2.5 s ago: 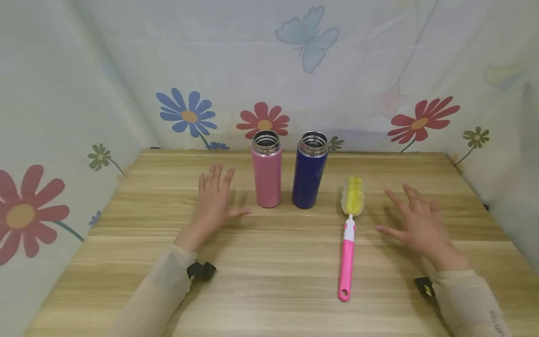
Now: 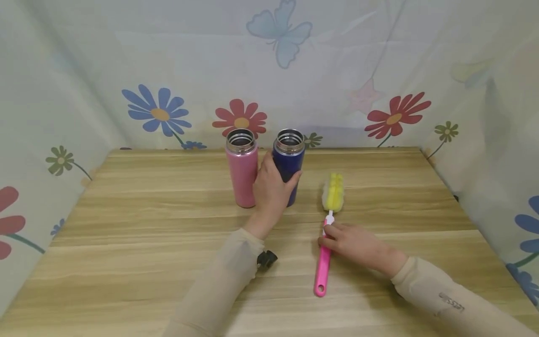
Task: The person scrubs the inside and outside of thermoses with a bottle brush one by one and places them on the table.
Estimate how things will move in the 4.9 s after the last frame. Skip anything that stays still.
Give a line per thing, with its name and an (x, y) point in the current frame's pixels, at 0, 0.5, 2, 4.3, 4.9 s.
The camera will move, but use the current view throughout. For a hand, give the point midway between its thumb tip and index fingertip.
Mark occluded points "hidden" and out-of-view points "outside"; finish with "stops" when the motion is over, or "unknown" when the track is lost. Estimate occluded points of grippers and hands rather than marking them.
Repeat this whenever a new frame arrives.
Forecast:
blue thermos: (287, 169) (290, 171) (275, 220) (269, 231) (269, 226)
pink-handled bottle brush with yellow sponge: (327, 234) (335, 221) (421, 163) hidden hidden
left hand: (280, 161) (283, 162) (273, 209) (266, 222) (266, 217)
right hand: (320, 240) (326, 222) (412, 159) unknown

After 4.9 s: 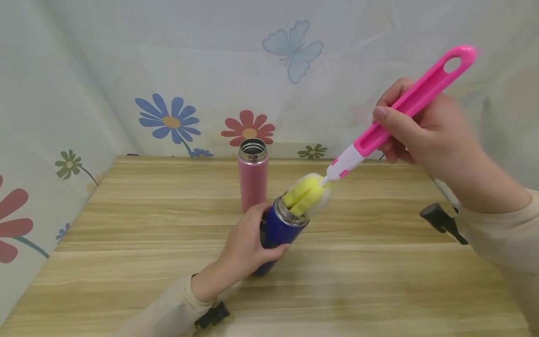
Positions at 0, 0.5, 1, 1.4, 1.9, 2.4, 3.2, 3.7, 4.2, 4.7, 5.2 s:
pink-handled bottle brush with yellow sponge: hidden (347, 162) (335, 171) (298, 210) (299, 212) (315, 183) (328, 163) (326, 166) (312, 184) (290, 207) (297, 196)

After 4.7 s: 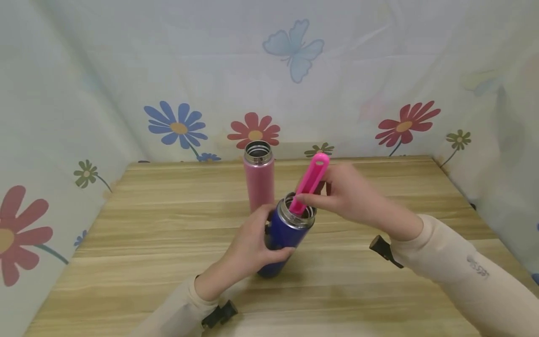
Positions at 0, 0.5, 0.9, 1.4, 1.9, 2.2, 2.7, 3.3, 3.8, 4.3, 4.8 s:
pink-handled bottle brush with yellow sponge: (297, 208) (304, 197) (313, 181) (318, 174) (325, 164) (323, 166) (305, 193) (296, 206) (300, 201) (308, 187) (315, 176)
right hand: (294, 197) (300, 184) (310, 164) (314, 154) (324, 139) (321, 143) (303, 179) (292, 194) (297, 189) (303, 173) (311, 160)

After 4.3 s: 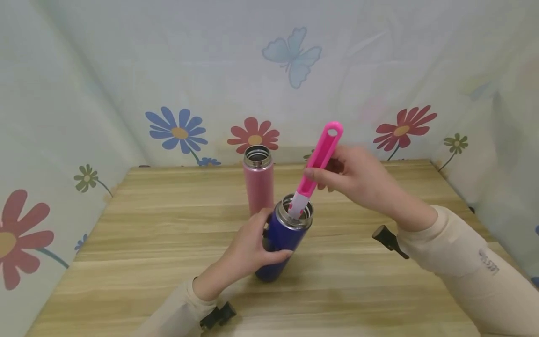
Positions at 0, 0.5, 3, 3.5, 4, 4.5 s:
pink-handled bottle brush with yellow sponge: (306, 189) (313, 178) hidden (414, 132) (379, 150) (372, 152)
right hand: (301, 176) (308, 162) unknown

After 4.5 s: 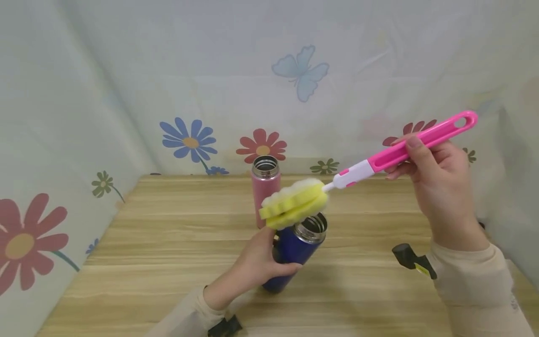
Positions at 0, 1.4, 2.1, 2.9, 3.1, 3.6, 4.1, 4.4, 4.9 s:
pink-handled bottle brush with yellow sponge: (377, 163) (401, 180) (444, 197) (429, 202) (426, 203) (417, 205) (403, 200) (394, 198) (386, 192)
right hand: (393, 139) (425, 165) (482, 177) unknown

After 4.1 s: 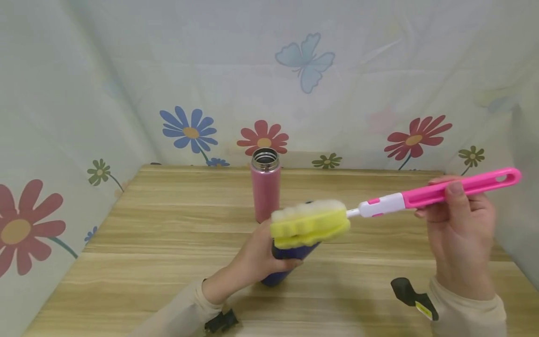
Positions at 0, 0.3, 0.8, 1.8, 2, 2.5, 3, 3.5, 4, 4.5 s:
blue thermos: (292, 246) (293, 246) (294, 247) (292, 244) (291, 244) (290, 242) (291, 242) (304, 240) (311, 240) (313, 242)
pink-handled bottle brush with yellow sponge: (406, 199) (396, 197) (388, 190) (392, 180) (397, 182) (420, 188) (437, 195) (441, 195) (414, 195) (395, 196)
left hand: (294, 238) (292, 239) (290, 236) (288, 241) (288, 240) (286, 234) (286, 227) (294, 215) (299, 212) (301, 215)
right hand: (434, 179) (423, 178) (413, 174) (414, 166) (419, 170) (444, 176) (461, 183) (462, 186) (432, 192) (411, 195)

